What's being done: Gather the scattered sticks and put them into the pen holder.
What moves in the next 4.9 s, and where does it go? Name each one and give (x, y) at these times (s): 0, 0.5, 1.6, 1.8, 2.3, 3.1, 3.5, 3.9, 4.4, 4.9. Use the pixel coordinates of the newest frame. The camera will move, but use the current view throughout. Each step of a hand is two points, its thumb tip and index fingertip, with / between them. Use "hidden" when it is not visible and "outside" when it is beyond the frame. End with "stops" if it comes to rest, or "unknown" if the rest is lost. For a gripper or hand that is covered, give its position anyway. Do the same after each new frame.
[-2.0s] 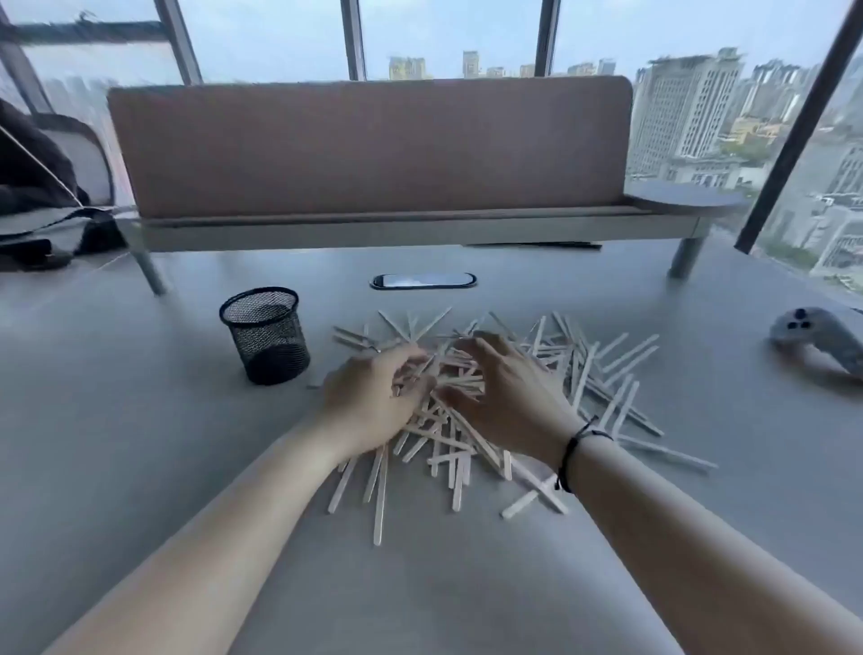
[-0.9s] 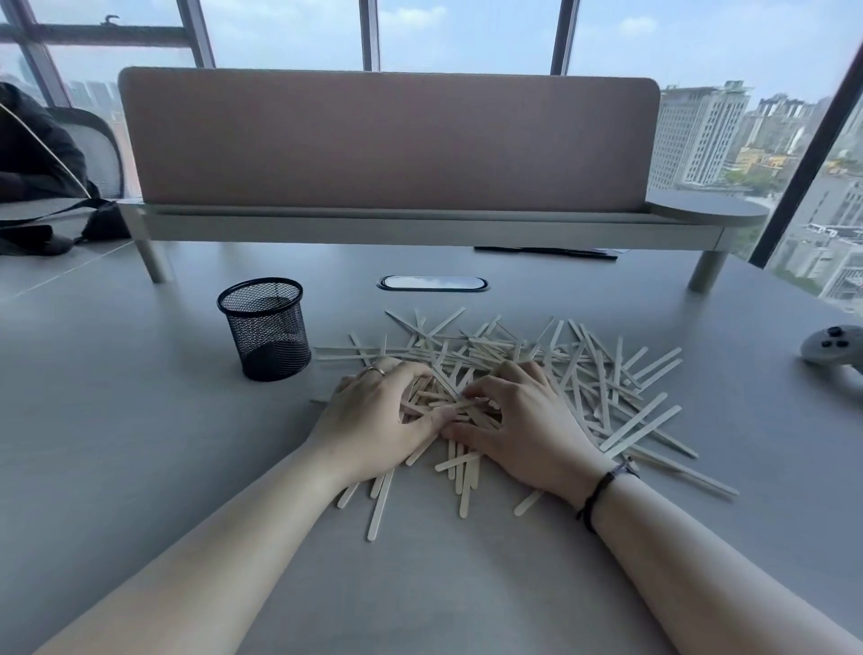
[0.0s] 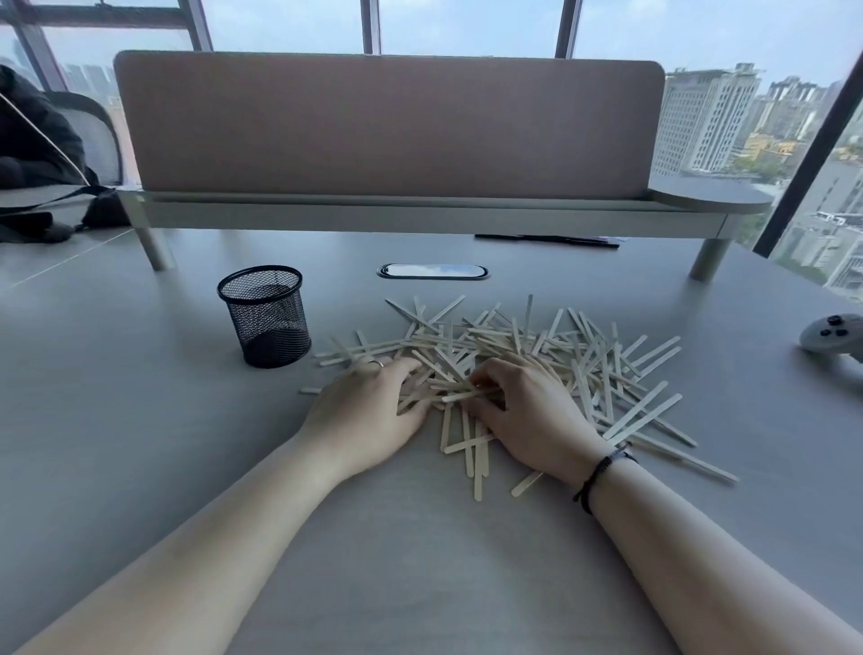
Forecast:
pile of wooden sticks: (506, 378) (514, 378) (528, 375) (528, 373) (523, 377) (507, 370) (508, 371) (493, 375) (479, 385) (473, 380)
bunch of wooden sticks: hidden (409, 379) (377, 341) (362, 317) (299, 306) (335, 345) (373, 385) (370, 375) (383, 379) (372, 374)
left hand: (433, 398)/(422, 361) (407, 391)/(413, 385) (374, 335)/(381, 315) (367, 311)/(384, 306) (314, 266)/(317, 324) (373, 313)/(341, 384) (438, 428)/(376, 389) (392, 413)/(378, 389) (397, 398)/(390, 394) (372, 389)/(384, 386)
right hand: (464, 397)/(470, 382) (465, 385)/(460, 369) (460, 389)/(465, 364) (459, 391)/(463, 364) (455, 398)/(462, 372) (477, 408)/(527, 338) (459, 405)/(476, 360) (446, 359)/(506, 330) (463, 364)/(472, 330) (440, 378)/(462, 327)

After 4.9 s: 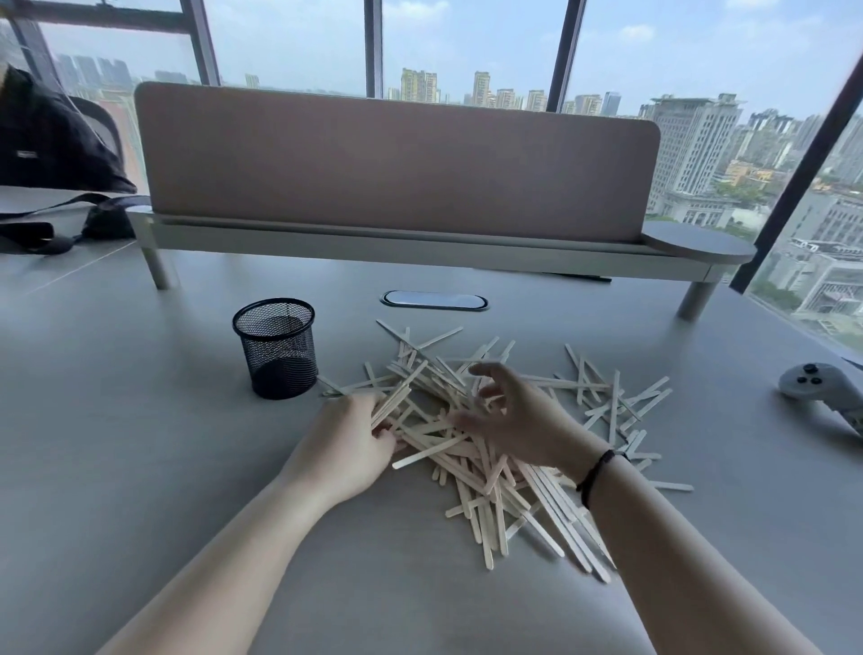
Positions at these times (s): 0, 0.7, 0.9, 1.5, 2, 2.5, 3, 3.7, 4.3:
bunch of wooden sticks: (382, 412) (377, 404) (380, 405) (373, 392) (358, 386) (348, 383) (343, 385) (306, 376) (375, 401)
bunch of wooden sticks: hidden hidden (504, 432) (493, 395) (481, 397) (448, 340) (382, 396) (474, 350) (482, 390)
left hand: (382, 427)/(393, 424) (388, 409)/(390, 416) (396, 407)/(393, 418) (404, 373)/(403, 414) (395, 368)/(396, 400) (391, 373)/(399, 369) (386, 346)/(394, 387) (324, 321)/(309, 383) (406, 377)/(401, 400)
right hand: (448, 420)/(468, 367) (480, 503)/(526, 413) (476, 454)/(514, 441) (485, 398)/(510, 413) (439, 439)/(506, 421) (430, 340)/(480, 367) (386, 401)/(376, 394) (450, 294)/(454, 347) (492, 275)/(469, 314)

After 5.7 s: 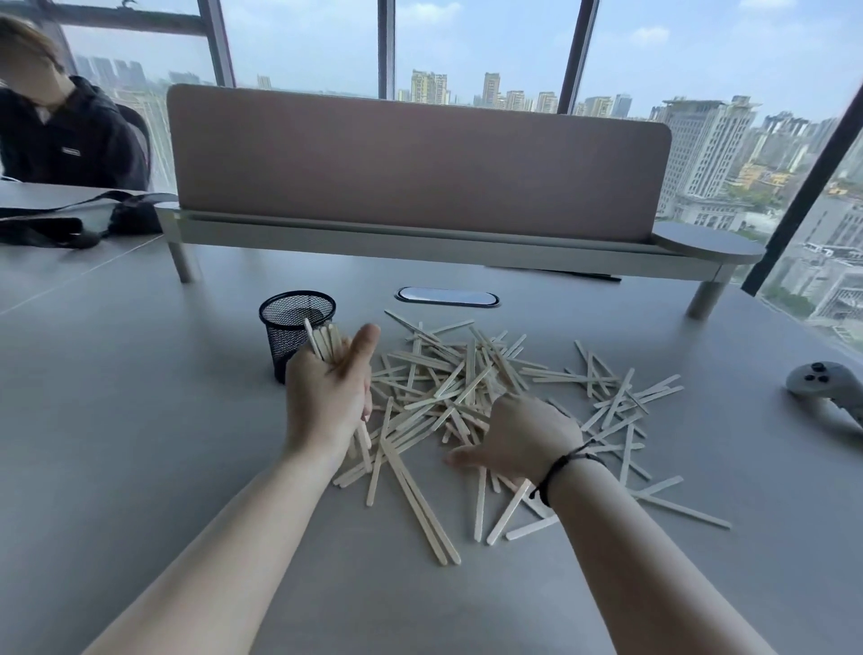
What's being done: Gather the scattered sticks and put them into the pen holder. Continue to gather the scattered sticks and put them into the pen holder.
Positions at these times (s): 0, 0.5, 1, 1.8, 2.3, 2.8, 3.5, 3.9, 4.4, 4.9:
pile of wooden sticks: (465, 398) (403, 391) (403, 391) (403, 391) (403, 391) (403, 391) (403, 391) (403, 391) (403, 391) (506, 411)
bunch of wooden sticks: (337, 378) (331, 374) (329, 375) (325, 377) (329, 373) (337, 375) (243, 247) (277, 316) (281, 324) (281, 324)
bunch of wooden sticks: (507, 385) (492, 384) (473, 410) (481, 423) (460, 389) (454, 413) (355, 267) (321, 307) stops
left hand: (374, 322)/(356, 388) (345, 312)/(331, 367) (341, 311)/(332, 363) (334, 310)/(330, 363) (350, 306)/(333, 369) (367, 326)/(351, 380) (228, 171)/(239, 237) (275, 244)/(276, 269) (398, 392)/(380, 359) (459, 488)/(458, 391)
right hand: (444, 452)/(503, 441) (471, 433)/(473, 414) (465, 443)/(479, 436) (456, 404)/(434, 397) (416, 352)/(457, 388) (410, 358)/(442, 418) (351, 193)/(351, 245) (304, 239)/(308, 259) (390, 341)/(389, 322) (580, 417)/(597, 386)

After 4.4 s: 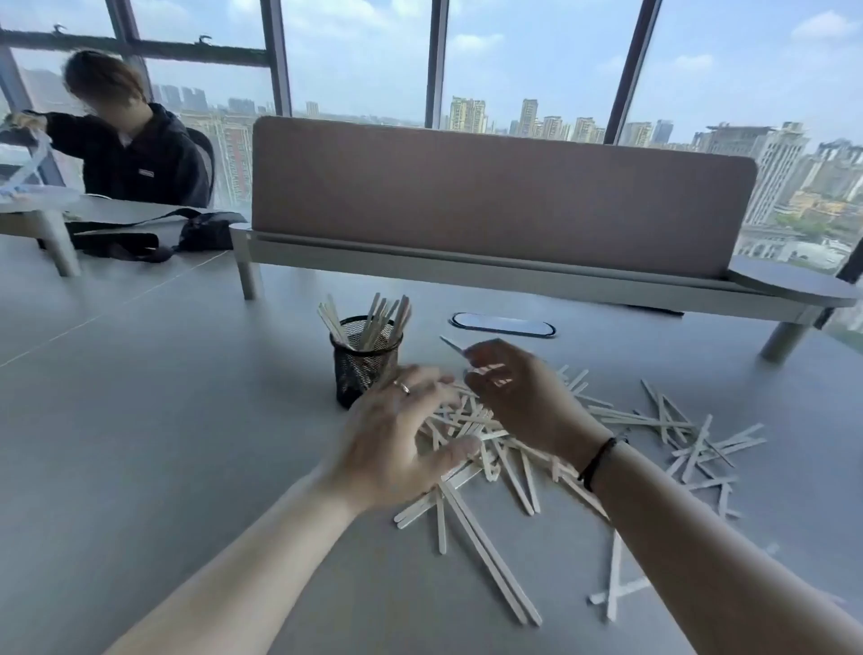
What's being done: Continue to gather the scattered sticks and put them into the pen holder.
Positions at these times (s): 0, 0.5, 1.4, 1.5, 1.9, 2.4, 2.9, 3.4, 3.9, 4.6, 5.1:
pile of wooden sticks: (499, 446) (570, 453) (541, 442) (540, 444) (521, 444) (521, 451) (519, 454) (501, 448) stops
bunch of wooden sticks: hidden hidden hidden hidden (572, 396) (571, 402) (596, 385) (601, 377) (598, 382) (614, 386) (613, 385)
bunch of wooden sticks: hidden hidden hidden hidden hidden hidden hidden (481, 459) (470, 457) (455, 417) (468, 388)
left hand: (482, 433)/(459, 395) (540, 541)/(532, 432) (571, 526)/(549, 422) (559, 507)/(530, 403) (553, 497)/(532, 412) (546, 471)/(531, 429) (536, 470)/(532, 429) (495, 461)/(529, 413) (491, 468)/(519, 407) (466, 428)/(473, 433) (502, 386)/(462, 420)
right hand: (465, 376)/(463, 355) (671, 471)/(682, 435) (605, 409)/(622, 406) (614, 408)/(643, 407) (538, 409)/(581, 400) (571, 408)/(588, 431) (596, 392)/(612, 403) (593, 378)/(604, 395) (589, 384)/(594, 400) (603, 379)/(609, 404) (591, 379)/(609, 414)

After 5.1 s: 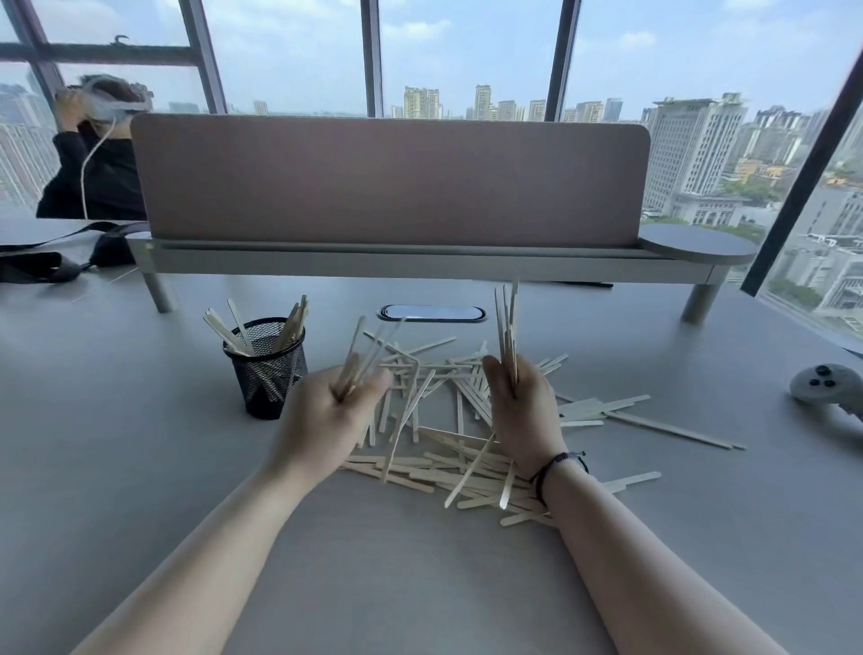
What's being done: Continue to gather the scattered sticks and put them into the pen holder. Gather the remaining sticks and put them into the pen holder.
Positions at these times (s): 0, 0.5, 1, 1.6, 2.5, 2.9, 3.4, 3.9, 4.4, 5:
pile of wooden sticks: (456, 435) (456, 435) (456, 435) (456, 435) (456, 435) (456, 435) (456, 435) (476, 435) (460, 419) (464, 426)
bunch of wooden sticks: (510, 362) (526, 359) (505, 381) (516, 387) (335, 323) (272, 323) hidden hidden hidden hidden
bunch of wooden sticks: (348, 382) (324, 380) (338, 402) (329, 417) (215, 331) (233, 333) hidden hidden hidden hidden
left hand: (389, 376)/(339, 416) (370, 359)/(340, 417) (385, 368)/(344, 427) (370, 359)/(338, 425) (208, 249)/(180, 308) (231, 242)/(230, 277) (305, 322)/(307, 297) (448, 519)/(445, 416) (484, 481)/(461, 424) (472, 466)/(455, 392)
right hand: (490, 358)/(507, 391) (492, 337)/(512, 391) (478, 346)/(495, 390) (482, 336)/(517, 387) (317, 254)/(343, 300) (253, 235)/(263, 268) (310, 313)/(283, 268) (534, 487)/(527, 429) (516, 479)/(512, 409) (534, 406)/(535, 369)

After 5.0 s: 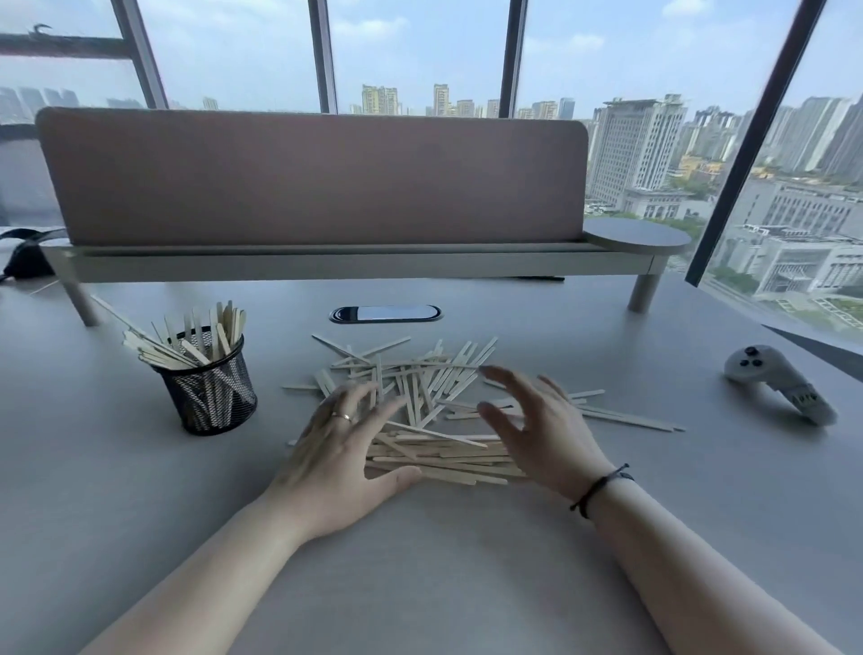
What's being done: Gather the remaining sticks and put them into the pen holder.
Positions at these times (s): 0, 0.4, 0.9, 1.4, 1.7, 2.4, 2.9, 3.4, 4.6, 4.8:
pile of wooden sticks: (429, 425) (429, 426) (418, 422) (410, 416) (415, 416) (431, 422) (440, 424) (427, 432) (423, 417) (417, 416)
left hand: (422, 469)/(404, 393) (423, 466)/(398, 397) (419, 465)/(391, 401) (412, 460)/(389, 396) (413, 460)/(390, 404) (395, 437)/(389, 407) (393, 436)/(379, 392) (405, 463)/(385, 398) (377, 441)/(382, 418) (362, 436)/(370, 412)
right hand: (482, 403)/(483, 365) (471, 408)/(490, 387) (444, 404)/(470, 367) (414, 417)/(448, 378) (428, 408)/(445, 381) (326, 359)/(328, 355) (373, 365)/(357, 367) (413, 402)/(387, 402) (406, 448)/(436, 405) (411, 444)/(442, 378)

